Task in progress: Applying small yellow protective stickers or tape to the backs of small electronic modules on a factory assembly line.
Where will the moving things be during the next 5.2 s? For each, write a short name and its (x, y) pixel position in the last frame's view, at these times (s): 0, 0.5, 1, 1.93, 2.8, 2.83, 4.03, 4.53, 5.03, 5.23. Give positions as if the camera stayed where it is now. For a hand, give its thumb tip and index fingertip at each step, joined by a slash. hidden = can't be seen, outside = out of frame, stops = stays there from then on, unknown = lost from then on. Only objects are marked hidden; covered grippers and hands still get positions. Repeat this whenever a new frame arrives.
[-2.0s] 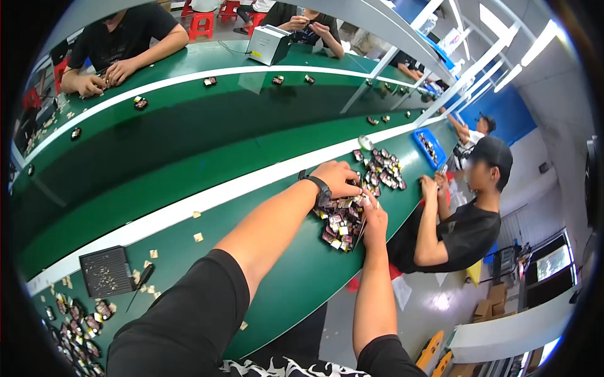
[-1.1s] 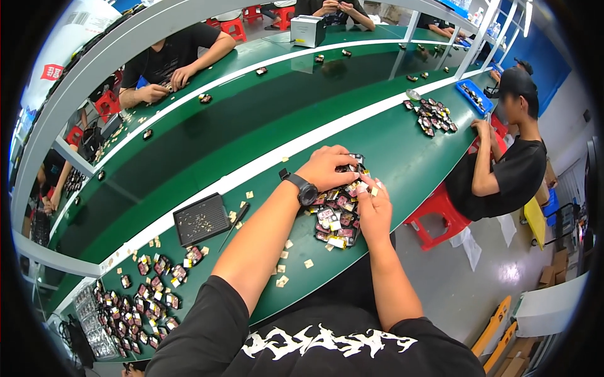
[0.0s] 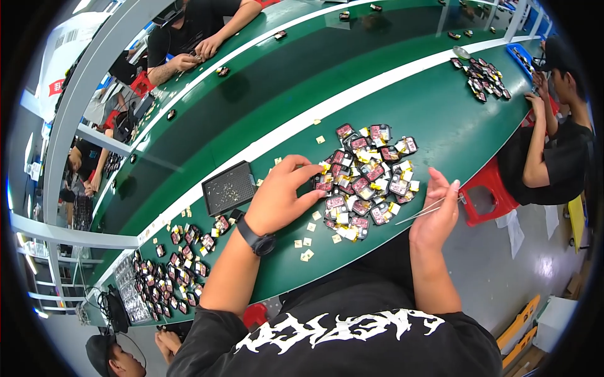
metal tweezers: (422, 212) (429, 224) hidden hidden (318, 234) (318, 234) (327, 237) (327, 244) (327, 233) (329, 234)
black module with red circuit board and battery: (324, 180) (321, 178) (313, 199) (302, 228) (295, 225) (295, 225) (289, 218) (297, 228) (298, 235) (303, 235)
left hand: (318, 195)/(319, 167) (322, 195)/(319, 156) (315, 215)/(311, 184) (307, 240)/(308, 206) (295, 233)/(295, 211) (295, 233)/(296, 211) (291, 227)/(290, 205) (297, 237)/(296, 211) (300, 242)/(299, 214) (303, 242)/(307, 216)
right hand: (457, 185)/(433, 198) (462, 197)/(438, 212) (345, 240)/(344, 232) (332, 247)/(333, 254) (325, 248)/(336, 255) (325, 248)/(337, 254) (330, 244)/(328, 238) (328, 245)/(324, 237) (327, 245)/(328, 241) (329, 245)/(329, 241)

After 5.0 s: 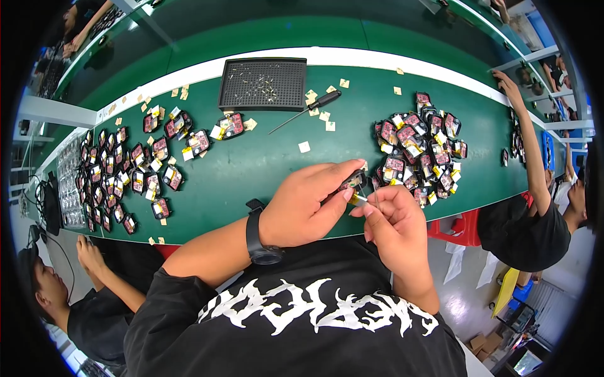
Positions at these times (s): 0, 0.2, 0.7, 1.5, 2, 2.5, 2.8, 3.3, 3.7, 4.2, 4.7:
black module with red circuit board and battery: (349, 184) (348, 185) (351, 179) (352, 183) (358, 198) (359, 194) (359, 196) (345, 191) (316, 202) (196, 188) (182, 196)
left hand: (344, 193)/(364, 160) (344, 193)/(362, 164) (350, 187)/(361, 164) (346, 193)/(362, 170) (350, 207)/(374, 186) (353, 203)/(373, 179) (351, 207)/(374, 176) (339, 201)/(357, 171) (302, 221)/(332, 167) (210, 190)/(205, 180) (198, 187)/(186, 173)
right hand: (367, 207)/(369, 203) (368, 207)/(369, 204) (361, 205)/(368, 187) (362, 195)/(365, 188) (367, 201)/(375, 192) (367, 196)/(369, 193) (365, 199)/(367, 196) (408, 208)/(412, 199) (390, 178)/(410, 157) (393, 174)/(402, 154) (389, 176)/(396, 160)

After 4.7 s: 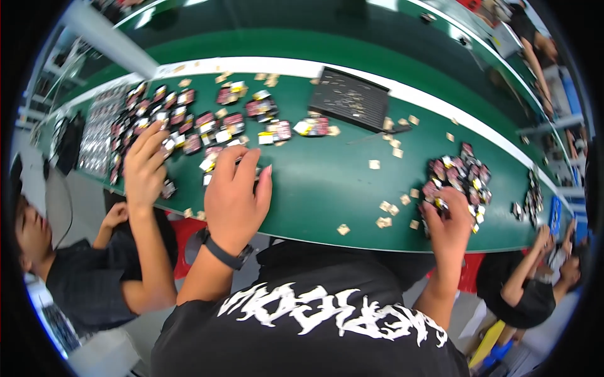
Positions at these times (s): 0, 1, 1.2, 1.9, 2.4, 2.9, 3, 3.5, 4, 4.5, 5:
black module with red circuit board and battery: (440, 205) (396, 204) (402, 202) (413, 214) (403, 212) (403, 214) (404, 215) (400, 226) (398, 229) (393, 228) (397, 224)
left hand: (267, 172)/(261, 155) (389, 210)/(396, 192) (391, 211)/(399, 193) (397, 217)/(409, 206) (396, 209)/(403, 200) (393, 216)/(400, 204) (394, 220)/(401, 207) (389, 224)/(398, 216) (388, 228)/(398, 220) stops
right hand: (429, 206)/(438, 194) (409, 241)/(413, 236) (401, 237)/(409, 237) (407, 232)/(416, 236) (415, 231)/(423, 236) (408, 238)/(415, 241) (405, 237)/(414, 240) (404, 243)/(413, 244) (399, 247)/(408, 247) (412, 240)/(417, 227) (400, 236)/(401, 232)

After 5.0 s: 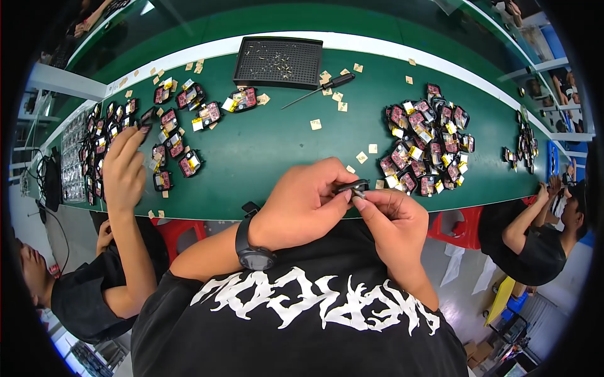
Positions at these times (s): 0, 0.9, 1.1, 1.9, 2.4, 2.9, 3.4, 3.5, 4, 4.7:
black module with red circuit board and battery: (352, 188) (348, 196) (347, 192) (327, 198) (244, 160) (139, 168) (134, 168) stops
black module with red circuit board and battery: hidden hidden hidden (406, 188) (425, 189) (393, 191) (306, 196) (303, 186) (311, 181) (316, 176)
left hand: (347, 195)/(351, 184) (338, 209)/(353, 186) (336, 204)/(346, 185) (299, 208)/(323, 188) (234, 168)/(231, 153) (134, 169)/(127, 167) (297, 186)/(317, 169) (299, 183)/(308, 161) (306, 184)/(311, 164) (306, 187)/(313, 159)
right hand: (361, 201)/(363, 195) (355, 199)/(364, 193) (356, 198)/(363, 192) (402, 201)/(413, 185) (422, 194)/(427, 188) (401, 196)/(406, 189) (329, 215)/(323, 204) (345, 208)/(346, 192) (361, 187)/(349, 216) (361, 202)/(350, 182)

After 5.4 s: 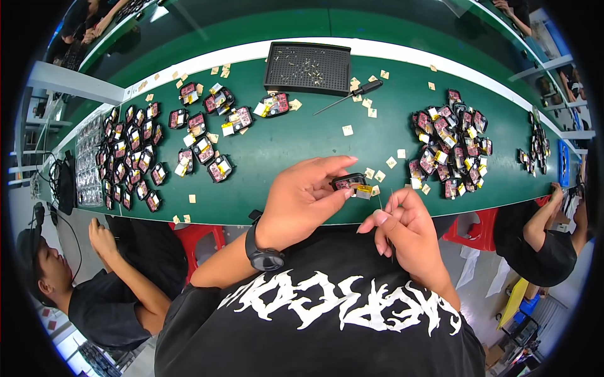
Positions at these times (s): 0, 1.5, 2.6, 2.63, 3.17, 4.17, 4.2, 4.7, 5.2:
metal tweezers: (384, 205) (366, 205) (370, 206) (370, 206) hidden hidden hidden hidden hidden
black module with red circuit board and battery: (350, 184) (356, 193) (361, 189) (361, 190) (360, 192) (371, 190) (371, 191) (374, 195) (369, 199)
left hand: (344, 195)/(349, 161) (350, 196)/(356, 174) (353, 198)/(361, 178) (353, 199)/(361, 179) (357, 197)/(363, 175) (368, 199)/(377, 181) (367, 199)/(377, 181) (363, 206)/(380, 185) (362, 208)/(378, 186)
right hand: (379, 213)/(387, 208) (369, 205)/(382, 206) (371, 208)/(384, 210) (371, 209)/(384, 210) (384, 211)/(397, 191) (380, 203)/(382, 196) (380, 202)/(382, 195) (381, 205)/(384, 199) (375, 202)/(381, 199)

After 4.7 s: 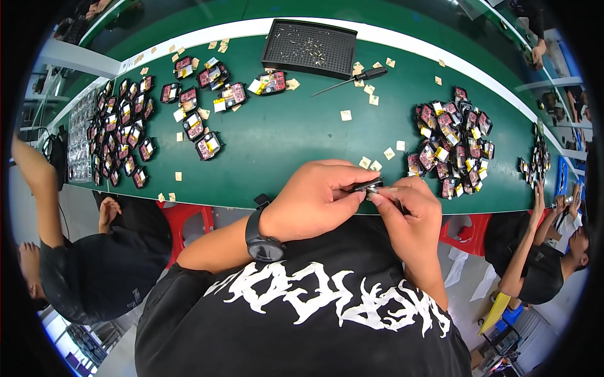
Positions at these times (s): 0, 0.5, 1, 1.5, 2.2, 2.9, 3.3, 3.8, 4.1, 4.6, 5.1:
metal tweezers: hidden hidden hidden (398, 238) (375, 248) (370, 248) (364, 252) (366, 246) (378, 247) (364, 241) (367, 242)
black module with red circuit board and battery: (368, 187) (362, 190) (362, 198) (370, 224) (371, 232) (368, 231) (365, 234) (363, 227) (360, 215) (362, 221) (363, 221)
left hand: (356, 196)/(375, 177) (355, 198)/(374, 178) (355, 202)/(375, 184) (334, 236)/(385, 199) (331, 237)/(389, 204) (331, 235)/(385, 204) (332, 238)/(385, 205) (350, 235)/(380, 209) (347, 224)/(373, 200) (332, 228)/(380, 193) (330, 227)/(380, 188)
right hand: (374, 197)/(378, 191) (368, 194)/(375, 191) (403, 209)/(395, 218) (393, 253)/(404, 238) (398, 257)/(397, 242) (388, 253)/(389, 244) (384, 261)/(384, 249) (389, 252)/(389, 246) (395, 255)/(395, 239) (386, 248)/(385, 235) (389, 249)/(389, 236)

